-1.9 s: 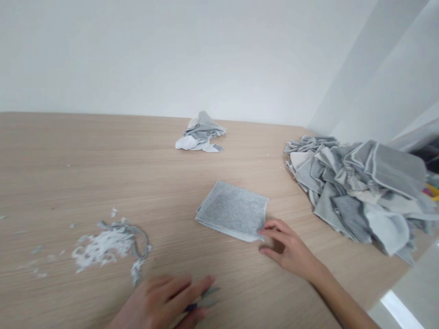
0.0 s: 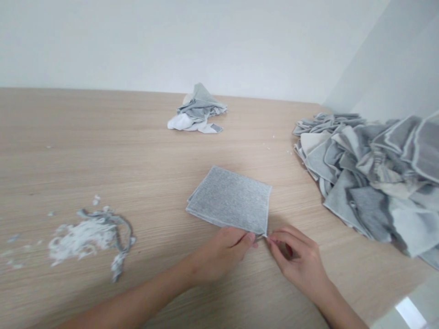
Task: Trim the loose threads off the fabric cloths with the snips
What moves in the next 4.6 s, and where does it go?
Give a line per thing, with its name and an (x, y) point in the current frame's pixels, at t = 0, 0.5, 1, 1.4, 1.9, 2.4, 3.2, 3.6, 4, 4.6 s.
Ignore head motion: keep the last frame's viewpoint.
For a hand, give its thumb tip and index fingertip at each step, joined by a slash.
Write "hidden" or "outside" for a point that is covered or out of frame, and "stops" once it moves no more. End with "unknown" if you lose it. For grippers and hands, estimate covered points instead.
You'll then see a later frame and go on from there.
purple-handled thread snips: (258, 238) (262, 238) (262, 238) (263, 238) (262, 238) (232, 239) outside outside outside outside
left hand: (254, 232)/(245, 259) (262, 238)/(250, 257) (266, 238)/(254, 256) (265, 237)/(252, 255) (263, 237)/(251, 255) (232, 241)/(218, 265) outside outside outside outside
right hand: (272, 242)/(267, 243) (273, 244)/(268, 245) (273, 244)/(269, 246) (273, 245)/(269, 245) (275, 244)/(272, 246) (280, 239)/(280, 241) (100, 241)/(100, 249) (94, 231)/(77, 244) (84, 238)/(78, 245) (144, 237)/(133, 238)

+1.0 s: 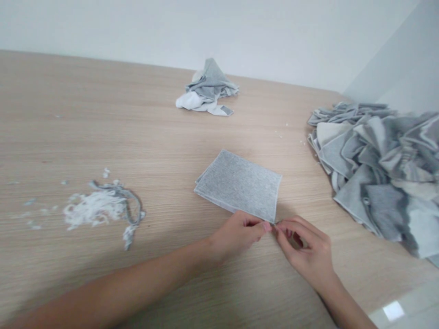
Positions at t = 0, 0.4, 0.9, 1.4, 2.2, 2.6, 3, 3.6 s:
purple-handled thread snips: (270, 224) (271, 224) (270, 225) (243, 222) outside outside outside outside
left hand: (274, 225)/(260, 241) (274, 223)/(259, 240) (272, 224)/(258, 239) (242, 224)/(227, 245) outside/(49, 313) outside/(29, 323) outside/(66, 311) outside/(61, 313)
right hand: (279, 232)/(276, 232) (280, 232)/(276, 232) (282, 232)/(279, 233) (288, 227)/(287, 229) (111, 211)/(111, 218) (105, 201)/(89, 211) (95, 207)/(90, 212) (153, 212)/(142, 211)

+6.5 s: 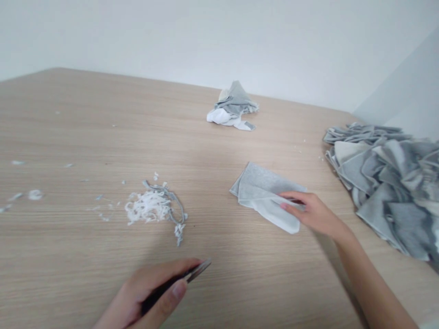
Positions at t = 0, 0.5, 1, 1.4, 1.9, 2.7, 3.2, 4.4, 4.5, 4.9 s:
purple-handled thread snips: hidden hidden hidden (260, 247) (280, 224) (281, 231) (287, 227) (295, 228) stops
light gray cloth with white underside: (268, 195) (271, 191) (273, 194) (277, 194) (289, 192) (283, 192) (281, 193) (278, 191) stops
right hand: (281, 205)/(276, 199) (273, 218)/(266, 212) (291, 184)/(283, 183) (289, 194)/(277, 189) (301, 224)/(295, 222) (298, 232)/(293, 232) (301, 234)/(297, 233) (305, 236)/(304, 231) stops

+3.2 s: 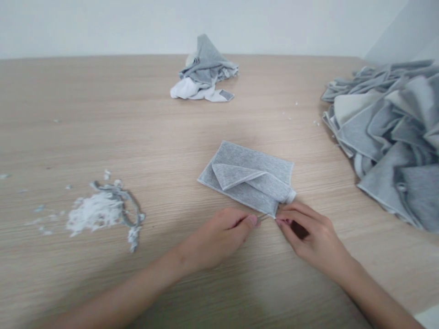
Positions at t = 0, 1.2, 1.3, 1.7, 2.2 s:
purple-handled thread snips: (259, 218) (269, 219) (270, 218) stops
left hand: (258, 216)/(247, 242) (271, 219)/(260, 240) (272, 220)/(262, 240) (276, 219)/(263, 238) (279, 219)/(265, 238)

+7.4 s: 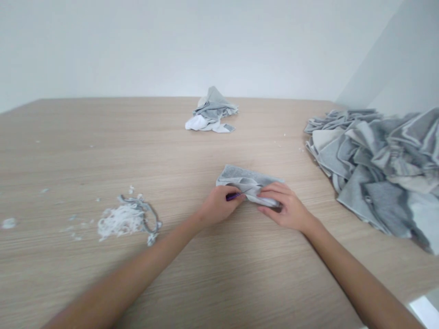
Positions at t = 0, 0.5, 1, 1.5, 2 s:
left hand: (245, 196)/(243, 203) (247, 193)/(243, 199) (238, 198)/(242, 199) (234, 201)/(240, 199) (234, 200)/(241, 200)
right hand: (259, 210)/(257, 200) (260, 199)/(255, 197) (271, 204)/(259, 195) (281, 210)/(275, 210) (269, 215)/(254, 209)

